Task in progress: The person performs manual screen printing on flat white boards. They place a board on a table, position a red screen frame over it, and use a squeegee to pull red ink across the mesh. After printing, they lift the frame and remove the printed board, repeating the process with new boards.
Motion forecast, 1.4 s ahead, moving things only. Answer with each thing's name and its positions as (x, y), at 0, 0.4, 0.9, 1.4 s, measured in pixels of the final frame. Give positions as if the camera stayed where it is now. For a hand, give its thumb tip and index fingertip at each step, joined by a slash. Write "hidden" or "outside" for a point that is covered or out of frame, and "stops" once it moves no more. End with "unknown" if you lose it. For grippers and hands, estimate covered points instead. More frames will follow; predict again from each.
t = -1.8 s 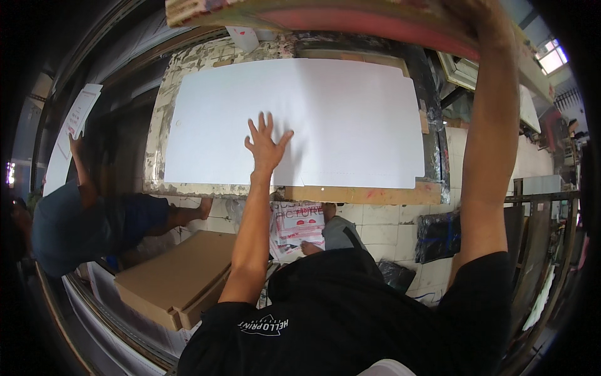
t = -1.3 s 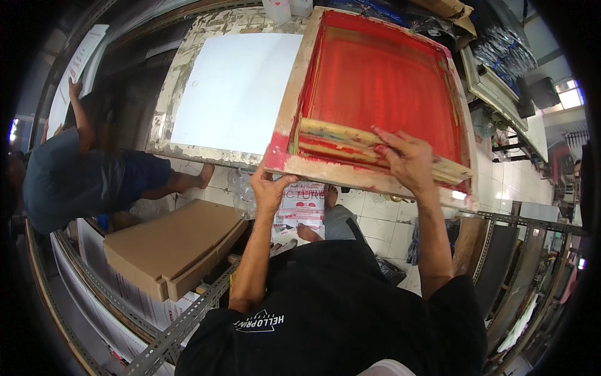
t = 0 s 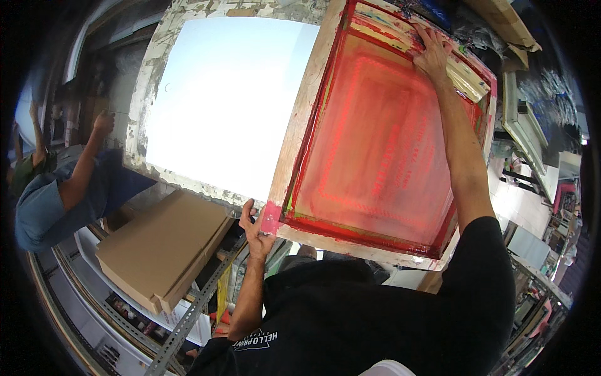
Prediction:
wooden squeegee: (423, 52) (404, 134) (384, 194) (419, 67)
right hand: (410, 50)/(413, 23) (395, 137)/(401, 102) (374, 196)/(376, 169) (407, 70)/(412, 44)

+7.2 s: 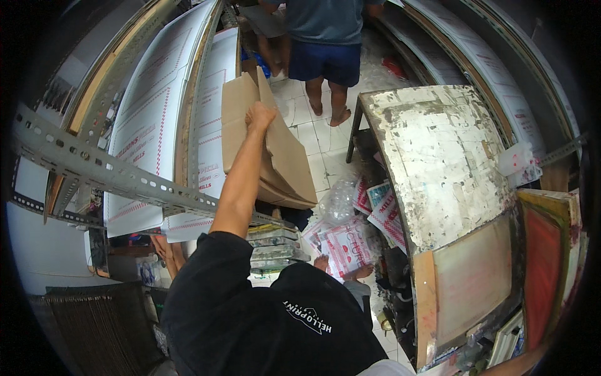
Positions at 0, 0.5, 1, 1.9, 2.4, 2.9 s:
bunch of white cardboard sheets with brown backs: (282, 141) (291, 138) (287, 178) (407, 245) (421, 258) (430, 230)
left hand: (271, 114)/(262, 112) (271, 109)/(266, 108) (204, 128)/(197, 76) (440, 323)/(451, 307) (407, 274)/(389, 254) (376, 210)/(369, 197)

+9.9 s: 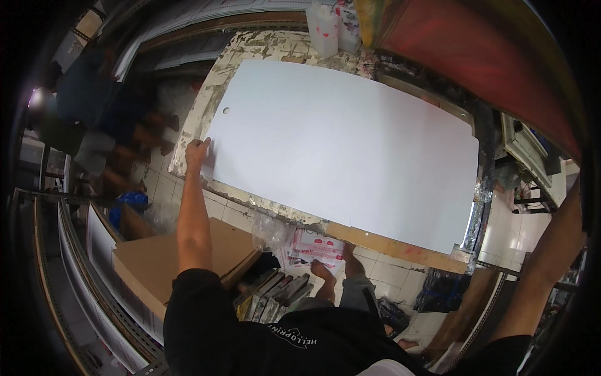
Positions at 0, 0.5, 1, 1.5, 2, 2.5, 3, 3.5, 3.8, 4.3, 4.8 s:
wooden screen frame with red mesh: hidden hidden (517, 112) (441, 181) (414, 165) (412, 160) (410, 165) (414, 164) (412, 162) (409, 164) (407, 163)
wooden squeegee: hidden hidden hidden (438, 231) (403, 230) (422, 155) (433, 103) (407, 227) (412, 221) (429, 132) (434, 83)
bunch of white cardboard sheets with brown backs: (343, 146) (284, 131) stops
left hand: (209, 138)/(204, 143) (221, 149)/(202, 155) (278, 190)/(272, 194) (337, 225)/(307, 182) (328, 241)/(310, 214) (326, 243)/(308, 218) (322, 243)/(306, 221) (328, 241)/(310, 213) (328, 241)/(310, 214) (323, 245)/(307, 221) (320, 247)/(303, 226)

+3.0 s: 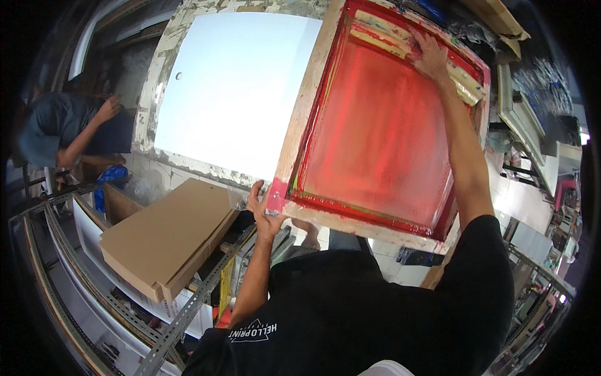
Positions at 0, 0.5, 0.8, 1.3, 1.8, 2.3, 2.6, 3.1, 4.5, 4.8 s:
wooden screen frame with red mesh: (390, 122) (394, 124) (392, 120) (389, 122) (387, 119) (390, 122) (411, 133) (507, 153) (549, 125) (565, 176)
wooden squeegee: (421, 55) (384, 193) (390, 186) (414, 87) (423, 33) (420, 63) (420, 161) hidden hidden hidden
left hand: (292, 208)/(274, 186) (299, 205)/(277, 177) (300, 205)/(278, 178) (294, 210)/(275, 186) (291, 212)/(271, 191) (289, 219)/(267, 194) (289, 215)/(265, 189) (251, 200)/(162, 128) (232, 160)/(236, 155) (231, 164)/(228, 160)
right hand: (409, 55)/(410, 27) (376, 203)/(374, 167) (384, 194)/(382, 165) (412, 92)/(413, 64) (417, 28)/(413, 9) (414, 64)/(409, 45) (412, 164)/(410, 138) (557, 196)/(573, 145) unknown

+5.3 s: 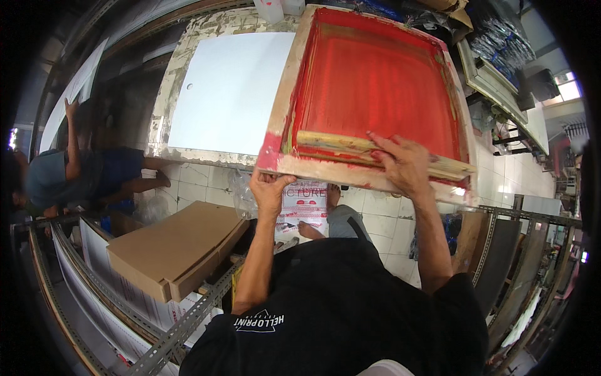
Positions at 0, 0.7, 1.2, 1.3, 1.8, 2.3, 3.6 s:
wooden screen frame with red mesh: (376, 99) (366, 98) (367, 104) (366, 102) (369, 97) (365, 103) (406, 83)
wooden squeegee: (385, 155) (379, 79) (378, 68) (377, 101) (372, 138) (379, 43) (418, 117)
left hand: (296, 177)/(271, 151) (298, 190)/(277, 171) (297, 189)/(277, 169) (298, 187)/(279, 168) (299, 188)/(279, 169) (296, 195)/(275, 177) (278, 123)/(236, 105)
right hand: (377, 156)/(372, 133) (377, 83)/(371, 61) (376, 73)/(369, 50) (376, 108)/(369, 83) (370, 145)/(363, 120) (374, 47)/(370, 28) (405, 132)/(414, 91)

